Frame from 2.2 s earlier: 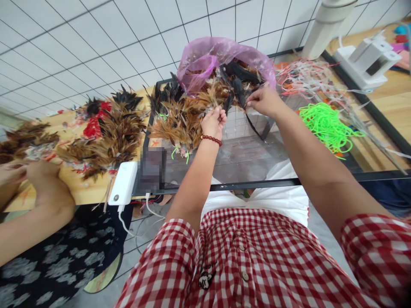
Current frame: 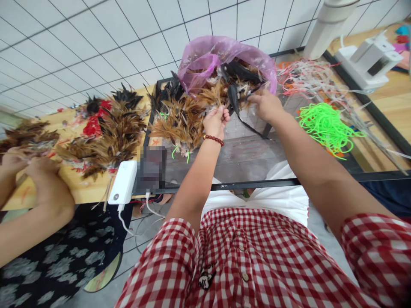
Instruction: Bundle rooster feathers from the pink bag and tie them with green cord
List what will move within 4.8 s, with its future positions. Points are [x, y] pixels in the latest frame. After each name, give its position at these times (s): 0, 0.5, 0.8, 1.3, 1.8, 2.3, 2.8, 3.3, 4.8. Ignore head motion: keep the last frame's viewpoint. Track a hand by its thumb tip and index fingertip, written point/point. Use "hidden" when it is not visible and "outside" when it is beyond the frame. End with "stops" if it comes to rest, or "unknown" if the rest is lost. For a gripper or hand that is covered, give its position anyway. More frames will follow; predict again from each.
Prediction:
brown feather bundle: [215, 95] [213, 94] [214, 94] [222, 96] [221, 96] [218, 96] [222, 96] [220, 94] [220, 104]
left hand: [222, 103]/[223, 103] [216, 103]/[217, 101] [219, 104]/[220, 102] [231, 110]/[233, 109] [232, 109]/[234, 109] [227, 108]/[229, 106] [231, 109]/[233, 109] [232, 109]/[233, 111] [230, 113]/[229, 118]
right hand: [249, 103]/[250, 103] [255, 97]/[256, 97] [254, 112]/[260, 108] [227, 107]/[236, 107] [235, 99]/[239, 101] [249, 98]/[248, 103] [232, 98]/[238, 97] [232, 101]/[237, 99] [229, 110]/[223, 114]

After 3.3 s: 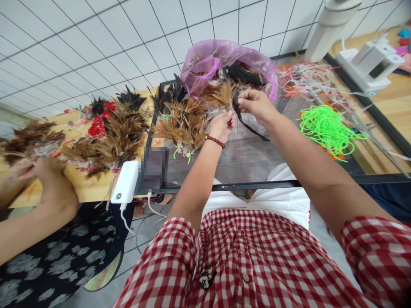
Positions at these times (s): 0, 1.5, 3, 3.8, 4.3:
brown feather bundle: [222, 97] [221, 106] [223, 111] [232, 129] [231, 128]
left hand: [233, 111]/[234, 113] [231, 115]/[230, 120] [227, 97]/[228, 109] [241, 109]/[240, 117] [240, 110]/[239, 117]
right hand: [232, 103]/[237, 101] [230, 112]/[224, 116] [233, 106]/[232, 108] [232, 106]/[237, 110] [231, 109]/[234, 111]

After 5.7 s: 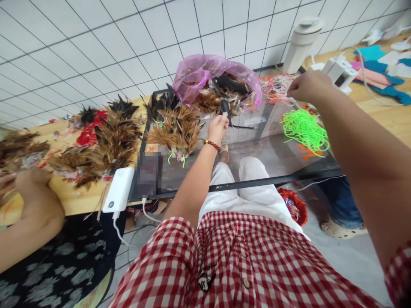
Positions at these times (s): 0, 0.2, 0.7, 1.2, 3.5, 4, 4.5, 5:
brown feather bundle: hidden hidden hidden hidden [223, 136] [223, 134] [229, 127] [229, 128]
green cord piece: hidden hidden [303, 116] hidden [214, 112] [221, 113] [232, 113] [234, 121]
left hand: [229, 113]/[227, 122] [229, 112]/[227, 122] [227, 113]/[227, 122] [224, 109]/[224, 118] [223, 105]/[225, 111] [223, 108]/[224, 113] [230, 114]/[229, 120] [236, 125]/[232, 131]
right hand: [289, 91]/[292, 90] [296, 91]/[301, 87] [303, 108]/[306, 106] unknown

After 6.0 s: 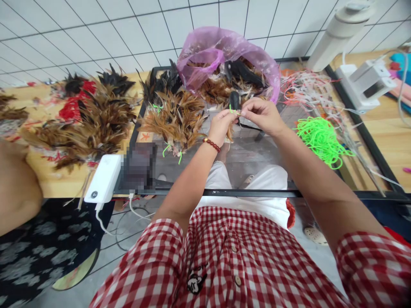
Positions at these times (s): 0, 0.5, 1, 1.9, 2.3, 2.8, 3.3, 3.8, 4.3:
brown feather bundle: [231, 129] [229, 130] [233, 120] [238, 108] [237, 109] [226, 116] [242, 100] [218, 84] [159, 129]
green cord piece: [233, 111] [233, 113] [234, 113] [235, 114] [235, 113] [222, 113] [232, 115] [210, 101] [156, 151]
left hand: [238, 114]/[239, 115] [235, 115]/[237, 116] [236, 112]/[233, 112] [238, 109]/[240, 113] [230, 103]/[232, 110] [220, 100]/[220, 110] [234, 108]/[231, 115] [212, 105]/[204, 115] [165, 150]/[161, 146]
right hand: [240, 115]/[244, 117] [236, 123]/[237, 115] [234, 119]/[242, 119] [236, 109]/[239, 112] [240, 110]/[244, 116] [234, 128]/[232, 129] [235, 110]/[242, 116] [244, 102]/[245, 106] [244, 105]/[245, 109]

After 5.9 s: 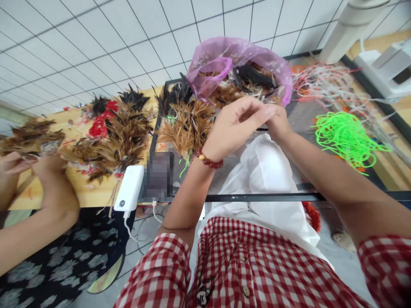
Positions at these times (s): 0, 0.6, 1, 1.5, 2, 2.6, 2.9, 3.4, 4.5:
black feather bunch: hidden [245, 110] [264, 93] [258, 101] [261, 99] [253, 102] [252, 105] [247, 98] [250, 98]
left hand: [261, 110]/[263, 124] [233, 124]/[231, 124] [249, 111]/[241, 109] [255, 116]/[251, 120] [255, 113]/[251, 121] [251, 108]/[247, 114] [243, 103]/[242, 109] [243, 107]/[243, 110] [262, 111]/[257, 119]
right hand: [255, 109]/[257, 115] [258, 123]/[259, 125] [263, 111]/[264, 110] [254, 112]/[256, 120] [256, 110]/[260, 118] [259, 112]/[258, 115] [259, 122]/[266, 123] [260, 113]/[264, 108] [262, 98]/[268, 102]

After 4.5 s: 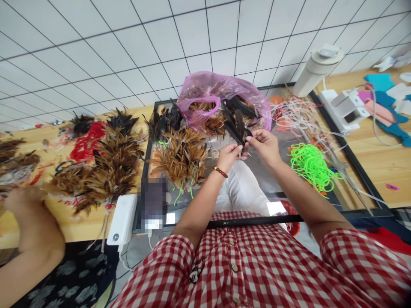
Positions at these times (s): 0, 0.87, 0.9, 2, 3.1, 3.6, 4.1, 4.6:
black feather bunch: [236, 129] [218, 129] [218, 129] [211, 130] [220, 123] [222, 125] [225, 125] [223, 122]
left hand: [247, 144]/[243, 148] [235, 139]/[233, 142] [235, 139]/[233, 142] [227, 139]/[228, 139] [237, 139]/[234, 142] [238, 140]/[233, 143] [237, 140]/[232, 145] [243, 142]/[240, 144]
right hand: [246, 137]/[252, 136] [237, 156]/[240, 148] [237, 158]/[240, 148] [252, 137]/[253, 140] [234, 152]/[236, 151] [237, 149]/[236, 150] [235, 151]/[234, 152] [240, 146]/[242, 151]

